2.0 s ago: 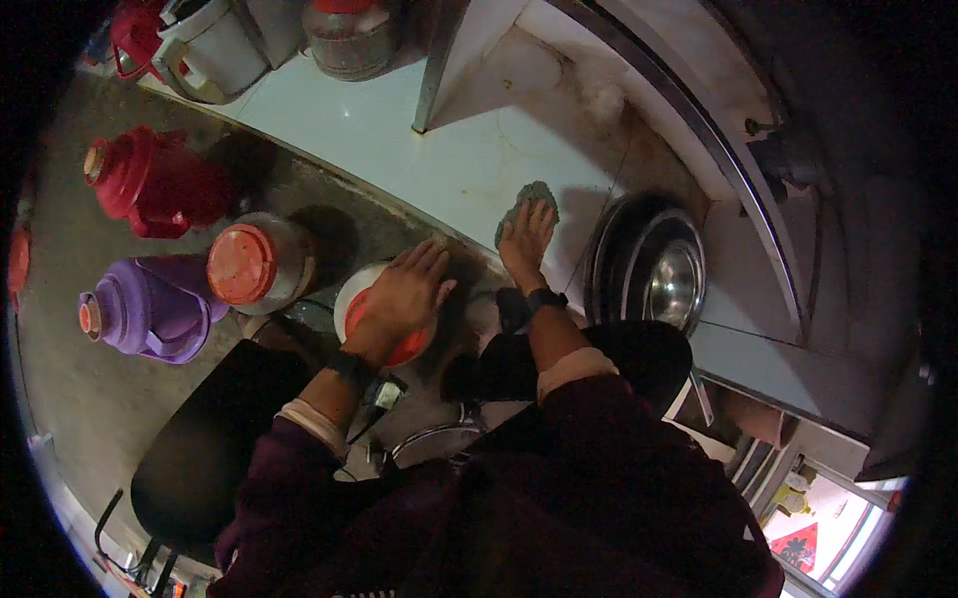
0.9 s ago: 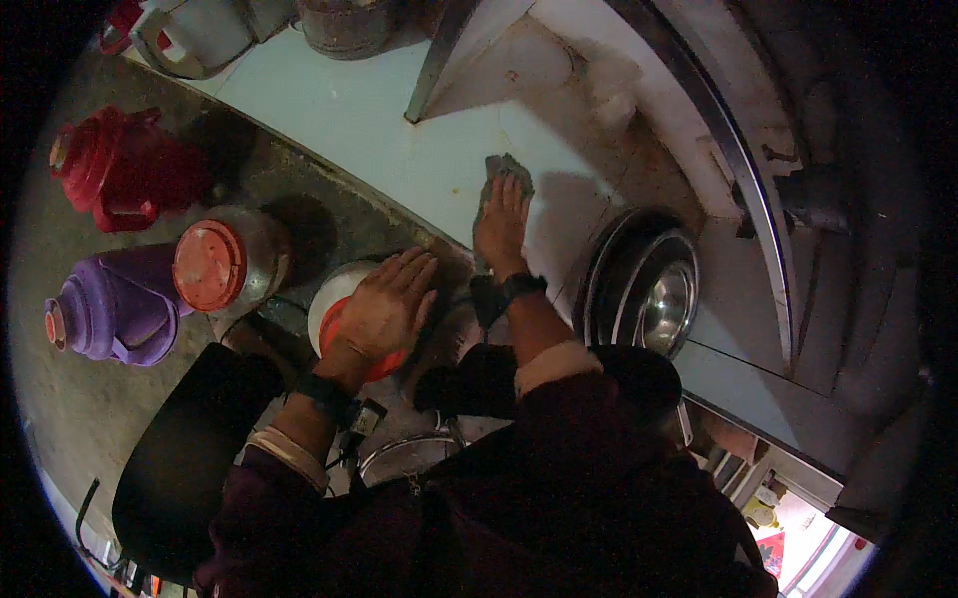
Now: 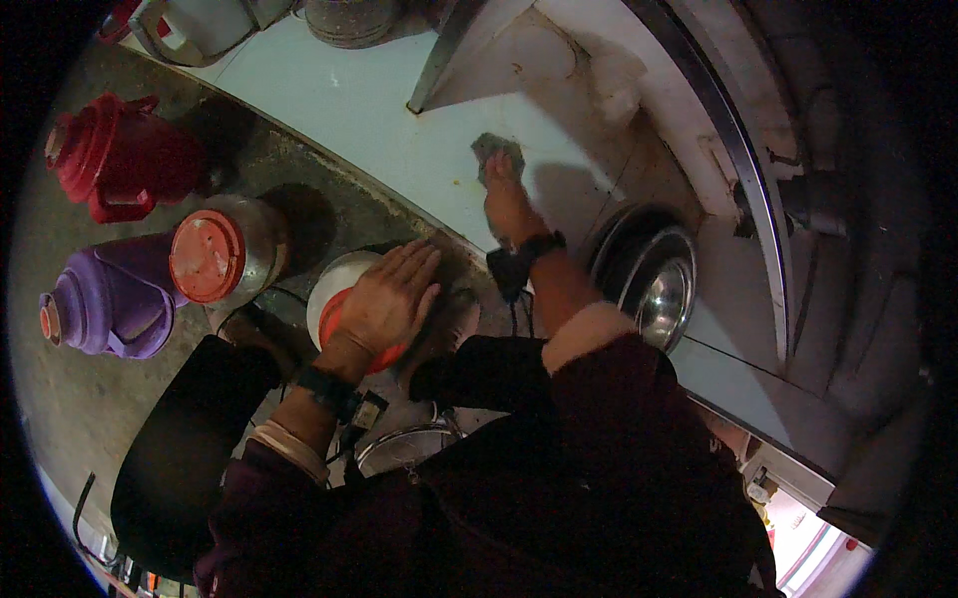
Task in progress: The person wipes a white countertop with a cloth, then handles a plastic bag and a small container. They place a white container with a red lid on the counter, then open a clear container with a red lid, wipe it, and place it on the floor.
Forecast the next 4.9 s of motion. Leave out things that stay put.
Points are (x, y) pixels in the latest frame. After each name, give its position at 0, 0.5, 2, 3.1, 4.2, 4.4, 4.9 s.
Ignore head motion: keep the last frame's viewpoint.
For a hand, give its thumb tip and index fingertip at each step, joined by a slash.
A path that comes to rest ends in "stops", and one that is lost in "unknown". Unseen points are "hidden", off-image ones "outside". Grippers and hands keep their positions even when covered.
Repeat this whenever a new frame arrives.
grey cleaning cloth: (498, 157) (486, 184) (515, 104) (547, 189) (524, 139) (525, 140) (528, 132)
left hand: (433, 288)/(432, 254) (435, 286)/(433, 253) (438, 292)/(437, 257) (432, 287)/(425, 283) (434, 286)/(433, 264) (448, 245)/(463, 192) (440, 222)/(485, 165)
right hand: (499, 193)/(487, 162) (489, 226)/(480, 193) (504, 132)/(505, 97) (512, 199)/(528, 178) (506, 150)/(519, 124) stops

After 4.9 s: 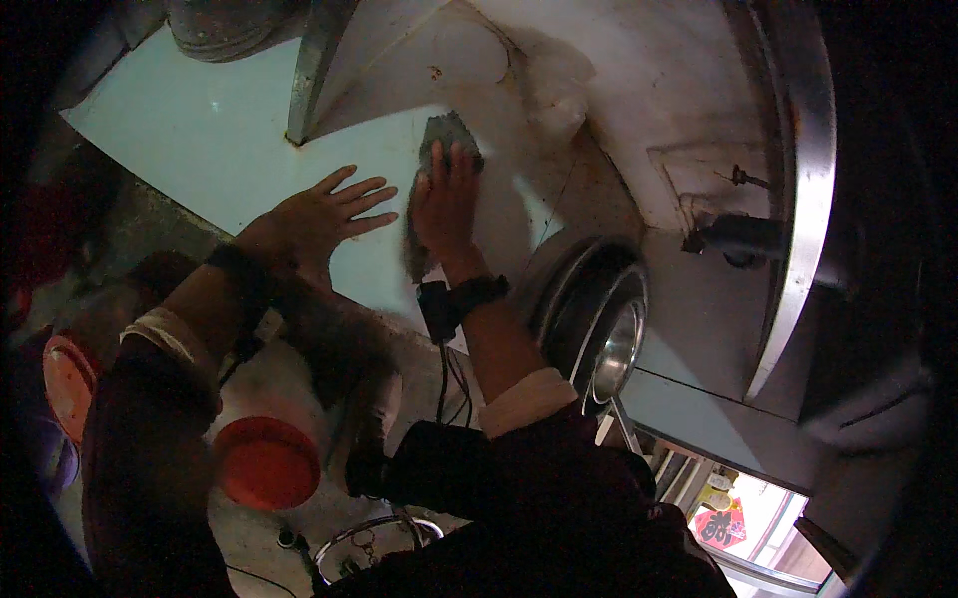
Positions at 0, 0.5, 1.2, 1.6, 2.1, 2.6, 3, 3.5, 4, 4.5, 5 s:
grey cleaning cloth: (446, 161) (461, 132) stops
clear plastic bag: (557, 108) (557, 108) (558, 118) (494, 156) outside outside outside outside outside outside outside
left hand: (339, 291)/(392, 212) (333, 300)/(389, 214) (336, 298)/(393, 213) (405, 284)/(379, 188) (268, 405)/(256, 326) (192, 554)/(140, 459) (293, 579)/(196, 533) outside/(163, 546) (183, 584)/(158, 525) outside/(181, 563) outside
right hand: (422, 177)/(439, 145) (488, 101)/(518, 90) (550, 133)/(566, 118) (471, 202)/(486, 171) (394, 444)/(387, 310) outside/(290, 486) (279, 524)/(272, 448) outside/(263, 529) (276, 572)/(274, 435) outside (258, 574)/(226, 568)

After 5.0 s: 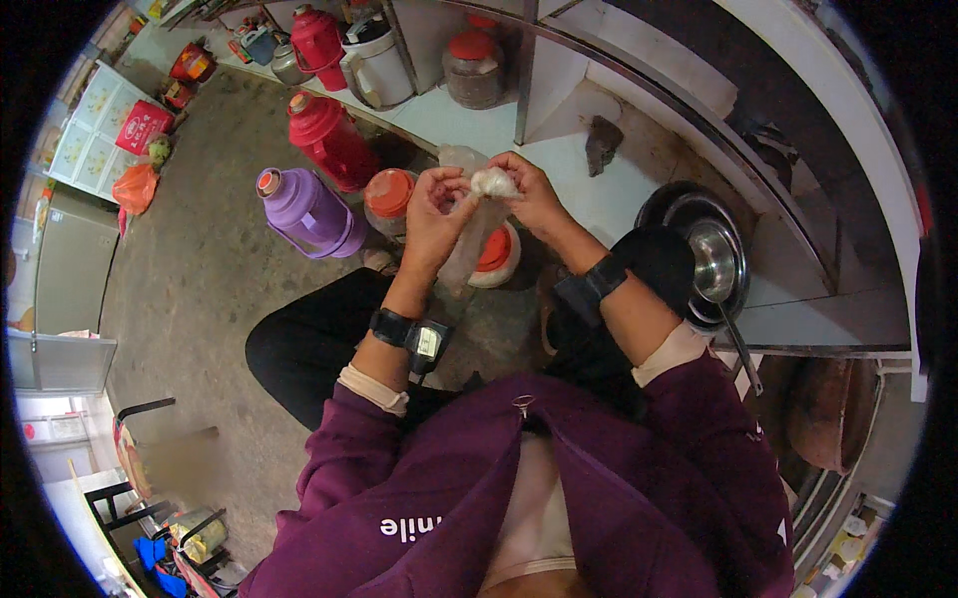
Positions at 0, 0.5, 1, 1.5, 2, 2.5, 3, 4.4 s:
clear plastic bag: (472, 212) (460, 206) (468, 231) (484, 208) (485, 190) (480, 227) (469, 240) (468, 230)
left hand: (476, 200)/(461, 173) (460, 196)/(446, 187) (458, 204)/(446, 207) (473, 208)/(464, 202) (472, 222)/(462, 215) (468, 219)/(464, 221) (471, 230)/(470, 221) (455, 209)/(459, 207)
right hand: (481, 197)/(479, 171) (482, 208)/(474, 189) (484, 214)/(481, 199) (483, 209)/(483, 195) (478, 227)/(468, 203) (479, 227)/(470, 204) (481, 228)/(472, 208) (482, 221)/(481, 204)

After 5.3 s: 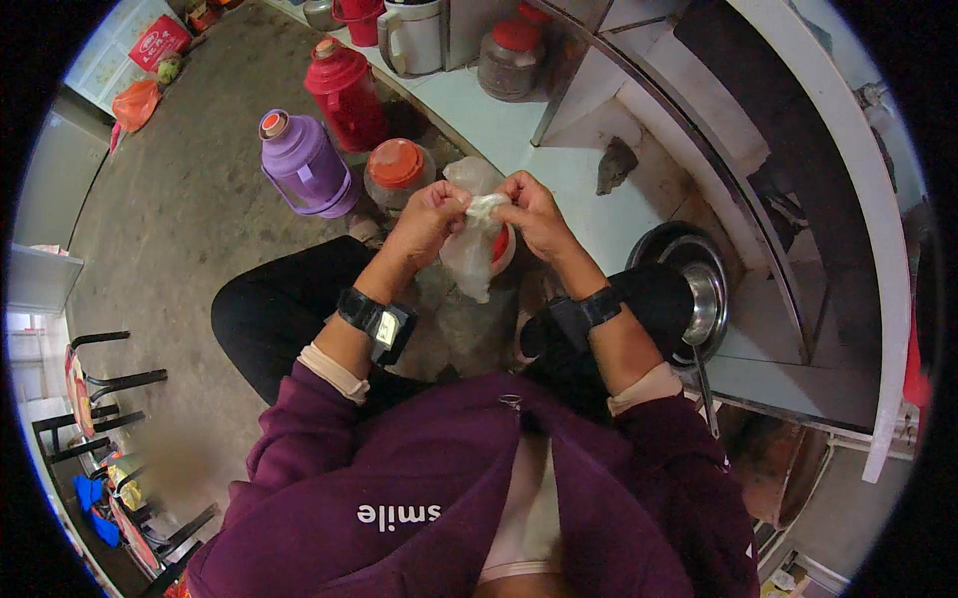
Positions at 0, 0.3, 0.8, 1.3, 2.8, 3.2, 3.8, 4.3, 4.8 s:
clear plastic bag: (473, 227) (480, 214) (459, 224) (476, 206) (470, 192) (460, 188) (473, 192) (467, 188) (469, 171)
left hand: (468, 197)/(463, 200) (489, 208)/(481, 201) (446, 196)/(443, 198) (426, 173)/(435, 172) (419, 164)/(437, 166) (428, 171)/(444, 167) (471, 186)/(464, 179) (412, 154)/(422, 143) (401, 142)/(424, 137)
right hand: (492, 212)/(501, 192) (499, 203)/(509, 194) (484, 213)/(489, 201) (495, 202)/(489, 192) (526, 170)/(525, 172) (494, 186)/(504, 168) (516, 154)/(504, 149) (493, 171)/(494, 151) (538, 151)/(531, 150)

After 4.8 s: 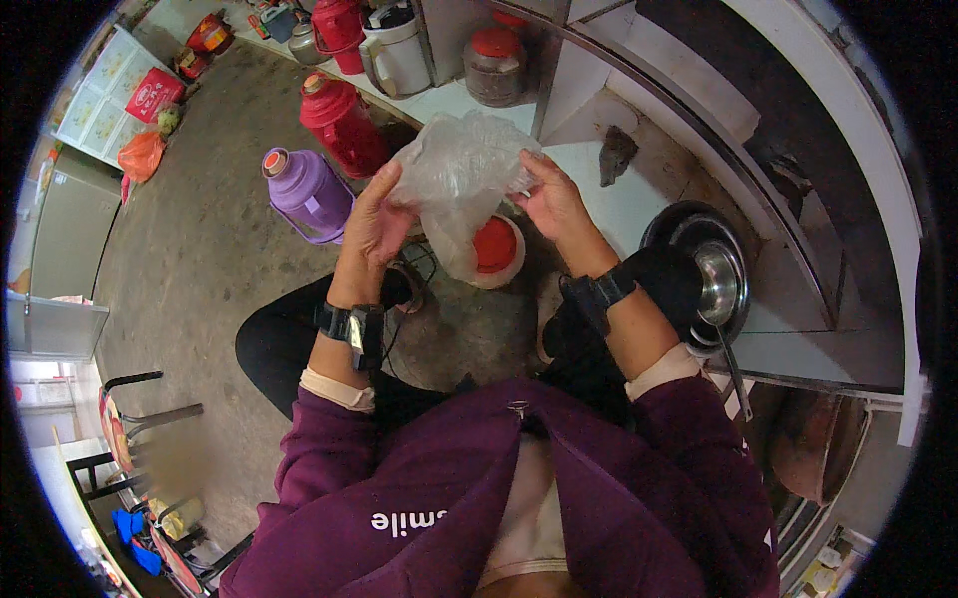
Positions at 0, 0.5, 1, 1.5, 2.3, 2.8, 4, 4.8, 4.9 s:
clear plastic bag: (463, 182) (464, 198) (483, 210) (484, 218) (487, 221) (483, 232) stops
left hand: (392, 164)/(415, 156) (373, 191)/(364, 187) (389, 200)/(407, 190) (442, 229)/(427, 218) (464, 229)/(438, 186) (468, 255)/(448, 221) (475, 257)/(455, 225) (437, 220)/(463, 215) (437, 218)/(462, 215)
right hand: (527, 152)/(521, 153) (563, 139)/(558, 149) (583, 157)/(568, 151) (545, 188)/(557, 170) (499, 254)/(516, 217) (496, 266)/(522, 226) (519, 224)/(509, 227) (522, 212)/(509, 215) (519, 215)/(511, 213)

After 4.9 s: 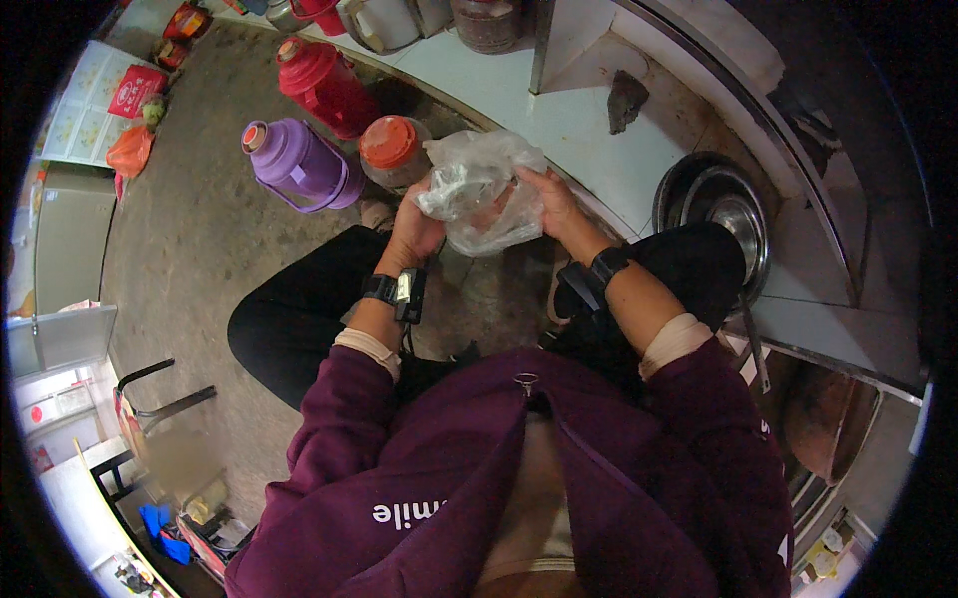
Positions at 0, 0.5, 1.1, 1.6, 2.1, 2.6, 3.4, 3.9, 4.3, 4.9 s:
clear plastic bag: (484, 191) (484, 190) (486, 189) (488, 186) (479, 172) (480, 165) (441, 122) (445, 139) (497, 159) (478, 152)
left hand: (430, 176)/(457, 170) (417, 173)/(451, 170) (436, 181)/(453, 179) (443, 183)/(452, 179) (428, 175)/(409, 149) (407, 180)/(393, 143) (264, 132)/(273, 106) (377, 172)/(312, 74) (382, 212)/(362, 169) (423, 131)/(406, 83)
right hand: (521, 167)/(512, 165) (518, 169)/(519, 162) (516, 170)/(517, 162) (522, 165)/(525, 157) (538, 156)/(536, 145) (540, 151)/(545, 124) (578, 59)/(579, 57) (536, 58)/(529, 44) (587, 52)/(585, 42) (592, 55)/(590, 46)

